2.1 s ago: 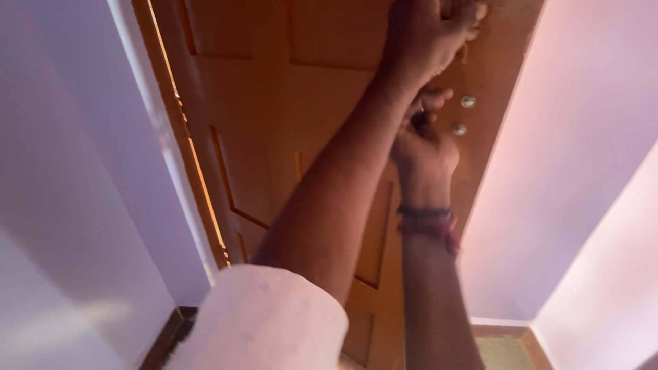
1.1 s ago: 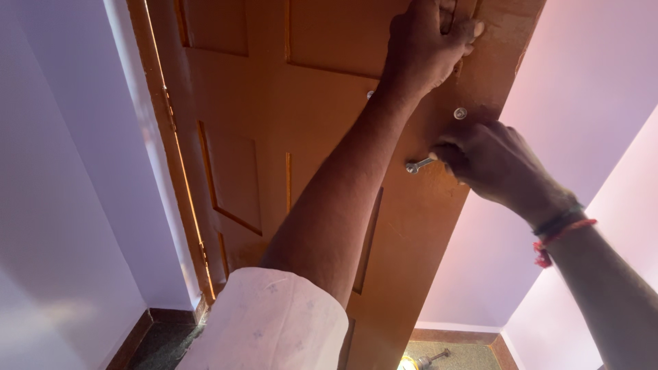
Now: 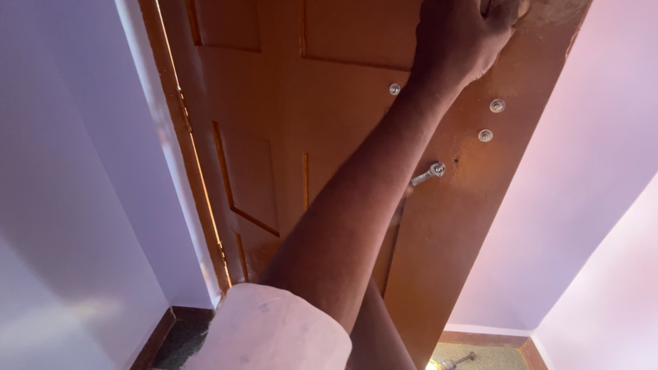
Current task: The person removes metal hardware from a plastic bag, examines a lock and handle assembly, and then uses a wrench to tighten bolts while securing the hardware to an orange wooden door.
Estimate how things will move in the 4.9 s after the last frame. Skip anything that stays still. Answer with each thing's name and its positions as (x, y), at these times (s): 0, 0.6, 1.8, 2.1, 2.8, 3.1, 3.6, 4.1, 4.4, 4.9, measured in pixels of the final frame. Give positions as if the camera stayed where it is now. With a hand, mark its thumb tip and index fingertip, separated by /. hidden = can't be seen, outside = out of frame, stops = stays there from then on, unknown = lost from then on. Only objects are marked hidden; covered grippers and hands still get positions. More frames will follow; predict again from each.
small steel wrench: (422, 178) (459, 172) (447, 186) (435, 185) (427, 128) (433, 114) (429, 103) (432, 137) (406, 133) (442, 126)
orange wooden door: (339, 149) (332, 147) (331, 149) (328, 144) (359, 140) (344, 133) (344, 137) (348, 127) (355, 135) (357, 130)
left hand: outside/(490, 15) (517, 2)/outside outside/(500, 21) outside/(491, 11) (479, 3)/outside (382, 96)/(390, 52) (368, 92)/(377, 45) (355, 93)/(364, 61) (351, 98)/(369, 71) (356, 105)/(371, 64)
right hand: (401, 200)/(382, 211) (488, 189)/(487, 181) (456, 195)/(460, 223) (444, 201)/(439, 226) (457, 134)/(454, 137) (457, 109)/(461, 108) (445, 88)/(453, 81) (438, 181)/(441, 173) (385, 141)/(366, 140) (467, 133)/(462, 131)

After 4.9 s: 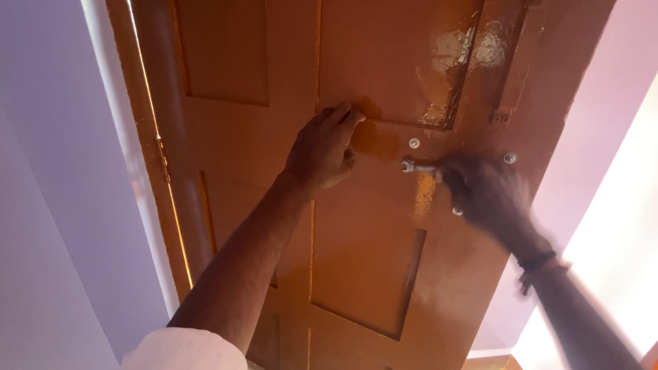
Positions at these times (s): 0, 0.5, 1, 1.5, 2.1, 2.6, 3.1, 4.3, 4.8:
small steel wrench: (425, 168) (423, 157) (419, 165) (411, 180) (422, 133) (422, 132) (408, 160) (427, 133) (430, 149)
orange wooden door: (347, 175) (344, 176) (340, 168) (338, 171) (338, 166) (339, 176) (346, 167) (345, 163) (343, 145)
left hand: (345, 152)/(357, 115) (345, 156)/(354, 113) (357, 174)/(350, 114) (358, 174)/(348, 113) (357, 173)/(348, 112) (360, 176)/(351, 116) (362, 172)/(354, 111) (366, 171)/(353, 115) (366, 168)/(354, 111)
right hand: (448, 174)/(442, 172) (445, 152)/(441, 147) (436, 168)/(450, 178) (418, 194)/(417, 212) (445, 125)/(447, 120) (437, 119)/(449, 112) (402, 173)/(391, 183) (435, 120)/(443, 116) (441, 157)/(459, 171)

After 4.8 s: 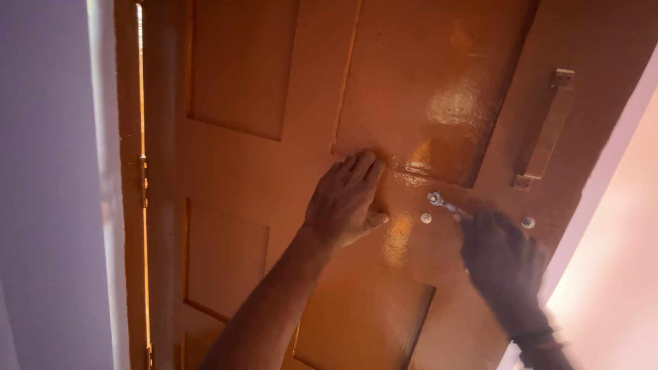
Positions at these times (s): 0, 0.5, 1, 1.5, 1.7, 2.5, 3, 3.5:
small steel wrench: (450, 208) (448, 216) (451, 183) (447, 182) (449, 188) (444, 202) (565, 177) (550, 264)
orange wooden door: (360, 195) (358, 201) (363, 206) (366, 207) (366, 206) (353, 208) (348, 200) (374, 220)
left hand: (383, 222)/(375, 162) (382, 228)/(375, 160) (386, 229)/(374, 163) (381, 225)/(377, 160) (387, 224)/(377, 160) (382, 221)/(370, 164) (384, 223)/(370, 160) (392, 210)/(363, 157)
right hand: (464, 217)/(480, 232) (461, 232)/(455, 228) (468, 167)/(467, 159) (459, 187)/(459, 164) (478, 180)/(476, 167) (452, 205)/(464, 213) (573, 218)/(561, 224) (518, 258)/(515, 283)

